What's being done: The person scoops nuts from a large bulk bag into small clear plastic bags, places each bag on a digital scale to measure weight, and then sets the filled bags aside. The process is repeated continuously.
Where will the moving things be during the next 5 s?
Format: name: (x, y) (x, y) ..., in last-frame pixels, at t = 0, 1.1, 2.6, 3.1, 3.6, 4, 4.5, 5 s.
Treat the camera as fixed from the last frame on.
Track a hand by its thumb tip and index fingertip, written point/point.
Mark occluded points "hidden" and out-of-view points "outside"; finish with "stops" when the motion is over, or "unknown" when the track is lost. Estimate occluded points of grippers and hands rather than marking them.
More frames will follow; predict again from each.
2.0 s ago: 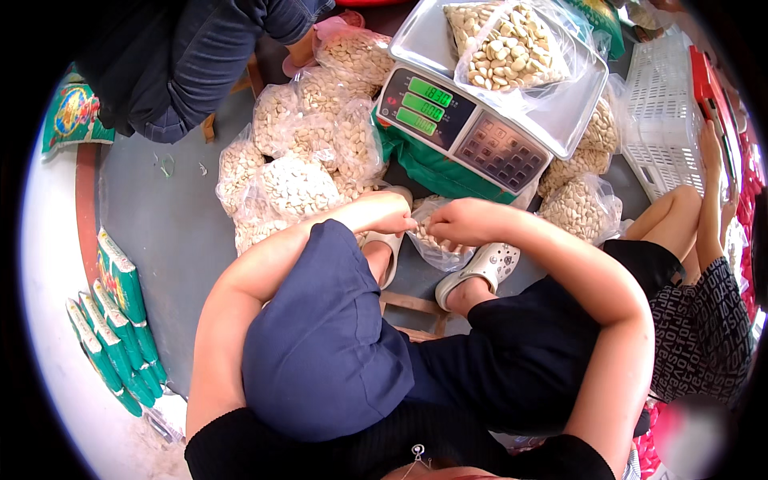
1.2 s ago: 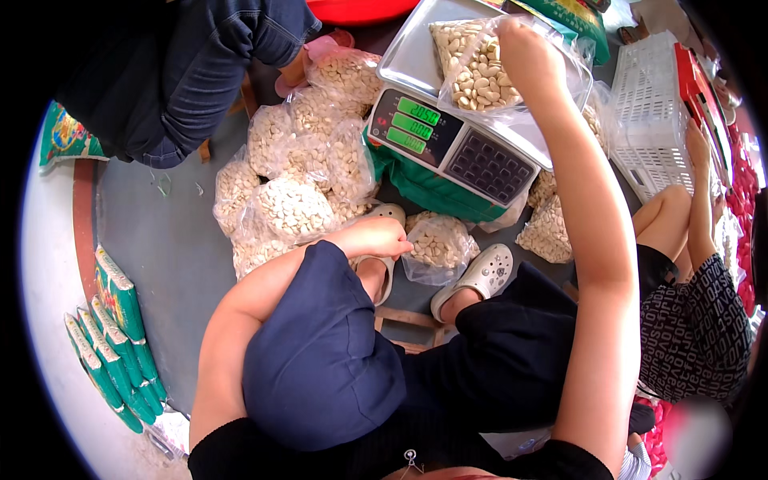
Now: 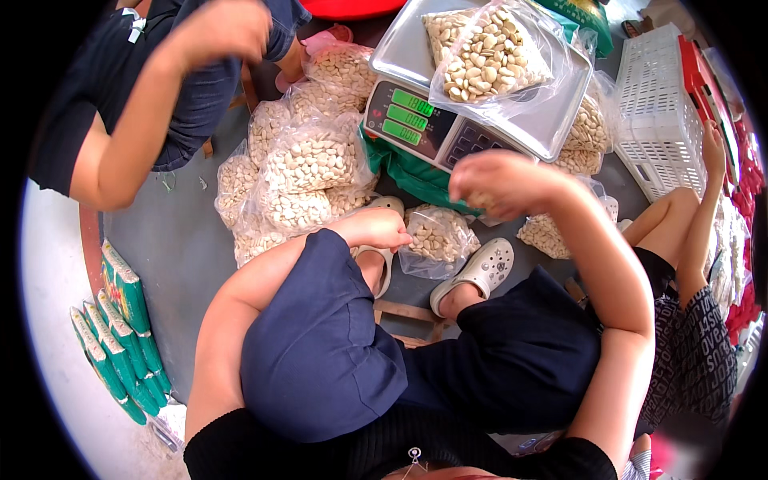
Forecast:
clear bag of nuts: (490, 55) (530, 69) (560, 211) stops
clear bag of nuts: (312, 156) (312, 156) (413, 78) (513, 51) (496, 65) (512, 52) (484, 53) (489, 49)
left hand: (410, 241)/(394, 250) (484, 59)/(451, 69) outside (482, 8)/outside (500, 40)/(481, 25) (463, 7)/(462, 12) (461, 13)/(471, 12) (407, 155)/(403, 145)
right hand: (458, 179)/(458, 198) (607, 87)/(619, 106) (528, 98)/(528, 92) (560, 82)/(562, 78) (518, 38)/(497, 10) (592, 89)/(572, 75) (480, 33)/(489, 18) (486, 13)/(492, 7)

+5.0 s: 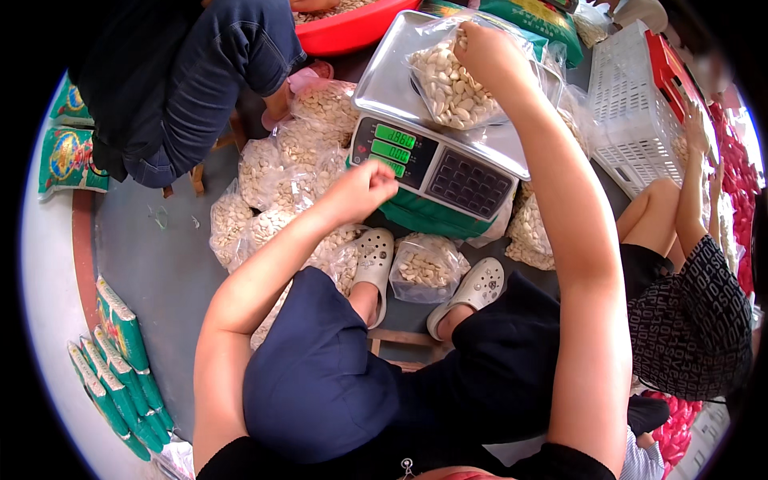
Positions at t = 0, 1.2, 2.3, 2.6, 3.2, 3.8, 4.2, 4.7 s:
left hand: (393, 187)/(388, 178) (392, 272)/(383, 281) (395, 279)/(385, 282) (395, 278)/(385, 283) (397, 286)/(388, 290) (390, 280)/(383, 281) stops
right hand: (456, 44)/(462, 37) (415, 264)/(410, 258) (495, 76)/(490, 90) (449, 219)/(443, 240) (474, 141)/(462, 164) (432, 284)/(423, 285) (431, 257)/(430, 275) (428, 229)/(442, 266)

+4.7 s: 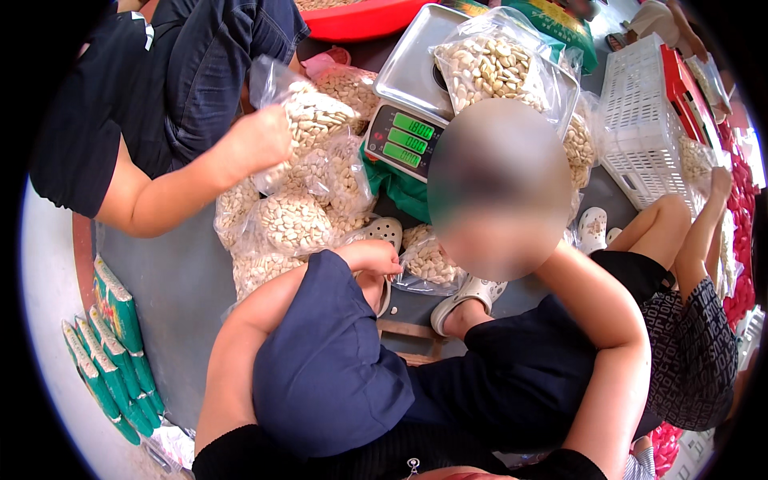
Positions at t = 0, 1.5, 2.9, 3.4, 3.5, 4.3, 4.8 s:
clear bag of nuts: (492, 68) (492, 68) (505, 80) (573, 251) (567, 243) (549, 215) (549, 215)
small partly filled bag of nuts: (430, 264) (432, 260) (438, 262) (438, 262) (438, 262) (439, 246) (437, 250)
left hand: (400, 273)/(390, 273) (397, 277)/(386, 281) (471, 53)/(443, 63) (573, 235)/(549, 239) (559, 235)/(537, 240) (431, 225)/(417, 239) (422, 235)/(413, 250)
right hand: (441, 219)/(452, 257) (501, 144)/(469, 128) (577, 110)/(587, 136) (639, 236)/(638, 254) (631, 237)/(628, 253) (449, 293)/(445, 288) (425, 304)/(425, 301)

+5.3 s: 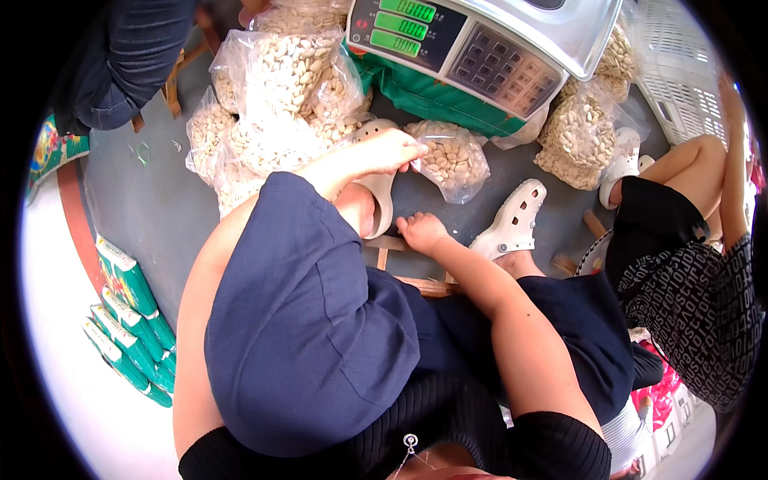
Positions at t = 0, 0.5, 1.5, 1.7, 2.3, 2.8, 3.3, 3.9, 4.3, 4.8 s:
clear bag of nuts: (286, 72) (286, 72) (286, 72) (286, 72) (286, 72) (278, 75) outside outside outside outside
left hand: (430, 149)/(415, 169) (436, 156)/(424, 174) (407, 170)/(397, 169) (403, 171)/(392, 170) (378, 123)/(354, 110) (247, 76)/(248, 69) unknown
right hand: (406, 231)/(409, 227) (399, 221)/(404, 222) (456, 162)/(459, 158) (472, 187)/(485, 178) (497, 203)/(503, 186) (446, 215)/(444, 201) (440, 200)/(438, 184) (551, 92)/(579, 90) unknown

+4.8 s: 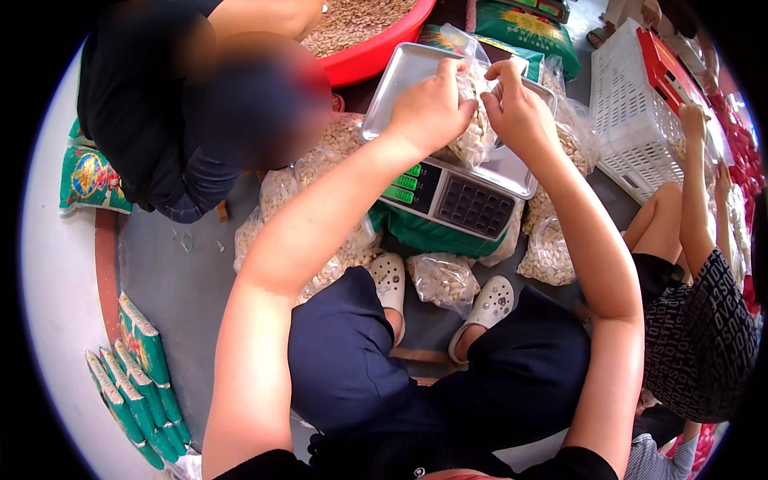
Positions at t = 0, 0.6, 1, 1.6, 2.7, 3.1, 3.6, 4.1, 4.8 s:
clear bag of nuts: (473, 118) (474, 119) (462, 120) (458, 110) stops
left hand: (479, 102)/(455, 66) (447, 70)/(455, 57) (432, 80)/(443, 59) (406, 287)/(397, 289) (420, 302)/(409, 301) (412, 289)/(411, 273) (423, 302)/(420, 301) (425, 321)/(420, 310) (427, 312)/(430, 305)
right hand: (491, 92)/(496, 74) (464, 93)/(465, 89) (455, 80)/(454, 72) (470, 76)/(478, 92) (445, 274)/(443, 283) (449, 265)/(447, 277) (462, 288)/(464, 286) (503, 94)/(488, 91) (467, 76)/(472, 74)

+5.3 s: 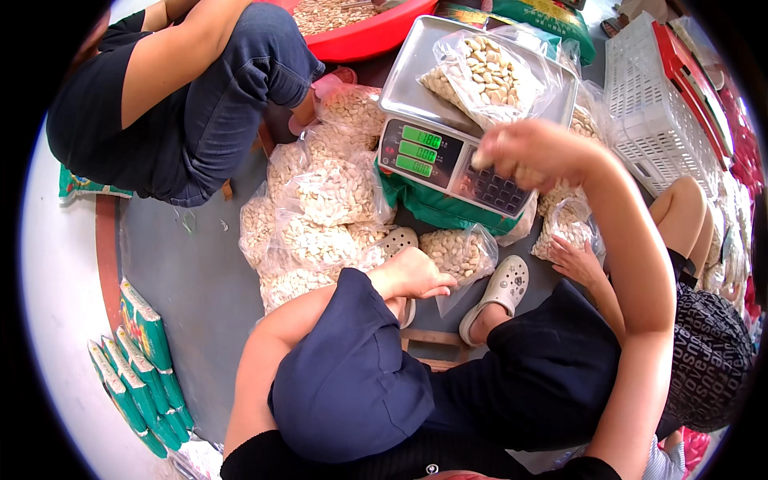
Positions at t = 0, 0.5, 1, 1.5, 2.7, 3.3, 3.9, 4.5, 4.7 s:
left hand: (446, 292)/(447, 284) (446, 270)/(440, 268) (441, 265)/(438, 264) (438, 267)/(436, 267) (434, 265)/(430, 263) stops
right hand: (491, 153)/(484, 161) (456, 258)/(464, 267) (468, 236)/(478, 243) (485, 41)/(495, 33) (507, 75)/(512, 74) (503, 48)/(494, 42) (563, 68)/(573, 89) (481, 69)/(495, 55) (484, 66)/(493, 59)

